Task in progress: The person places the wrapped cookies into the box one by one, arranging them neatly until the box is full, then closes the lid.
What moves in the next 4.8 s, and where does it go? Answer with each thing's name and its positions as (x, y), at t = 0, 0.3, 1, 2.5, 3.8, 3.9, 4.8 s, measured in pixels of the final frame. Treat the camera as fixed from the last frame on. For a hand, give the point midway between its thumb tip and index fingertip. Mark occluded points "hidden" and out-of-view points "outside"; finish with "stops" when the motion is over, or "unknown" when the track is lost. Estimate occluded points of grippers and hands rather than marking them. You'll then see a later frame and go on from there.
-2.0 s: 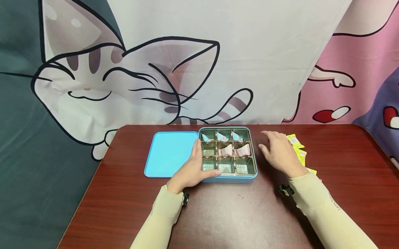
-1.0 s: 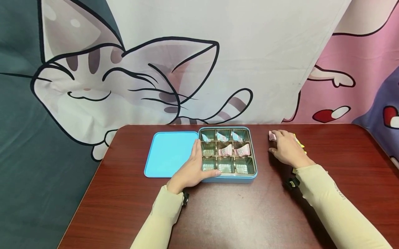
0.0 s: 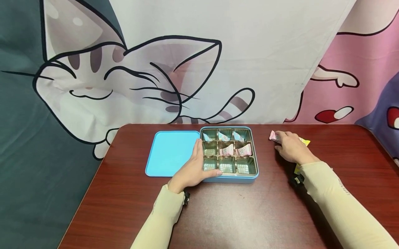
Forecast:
pink wrapped cookie: (276, 137) (275, 138) (276, 139) (270, 139) (255, 141) (253, 141) (235, 149)
right hand: (278, 139) (278, 139) (279, 140) (275, 140) (259, 141) (257, 142) (239, 150)

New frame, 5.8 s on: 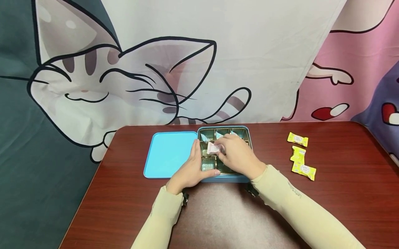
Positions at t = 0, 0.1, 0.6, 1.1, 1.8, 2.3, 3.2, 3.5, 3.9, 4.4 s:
pink wrapped cookie: (214, 149) (212, 148) (209, 149) stops
right hand: (215, 149) (214, 148) (209, 147) (207, 150) (206, 152) (205, 151) (214, 150) (222, 150) (232, 152) (248, 153)

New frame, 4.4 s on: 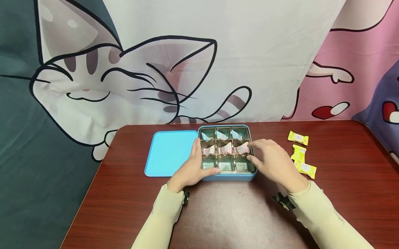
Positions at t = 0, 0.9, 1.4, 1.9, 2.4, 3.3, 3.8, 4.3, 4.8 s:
yellow wrapped cookie: (305, 169) (305, 169) (305, 169) (305, 169) (305, 167) (305, 168) (305, 166) (299, 165) (290, 162)
right hand: (248, 152) (275, 163) (288, 168) (298, 169) (306, 170) (309, 172) (308, 169) (303, 169) (294, 166)

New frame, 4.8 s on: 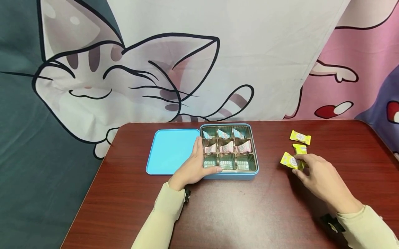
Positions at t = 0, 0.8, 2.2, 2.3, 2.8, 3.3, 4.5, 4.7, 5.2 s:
yellow wrapped cookie: (292, 162) (281, 159) (263, 160) (262, 160) (256, 161) (251, 163) (245, 164) stops
right hand: (296, 166) (284, 163) (265, 164) (263, 164) (259, 164) (252, 165) (243, 166) stops

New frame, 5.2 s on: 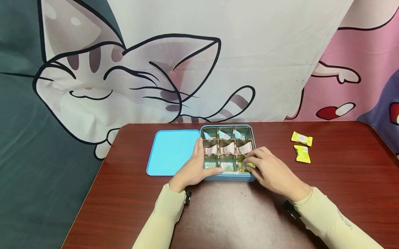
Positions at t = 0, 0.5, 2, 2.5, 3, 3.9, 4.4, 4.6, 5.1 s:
right hand: (245, 168) (251, 166) (282, 155) (296, 147) (303, 140) stops

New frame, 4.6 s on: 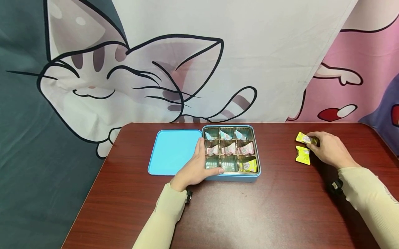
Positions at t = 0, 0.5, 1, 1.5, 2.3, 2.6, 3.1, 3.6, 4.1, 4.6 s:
yellow wrapped cookie: (306, 139) (303, 139) (297, 139) (291, 140) (280, 144) (277, 144) (269, 147) (260, 151) (253, 156) (246, 159)
right hand: (309, 141) (307, 142) (301, 142) (295, 143) (284, 147) (280, 147) (273, 150) (263, 153) (256, 158) (247, 162)

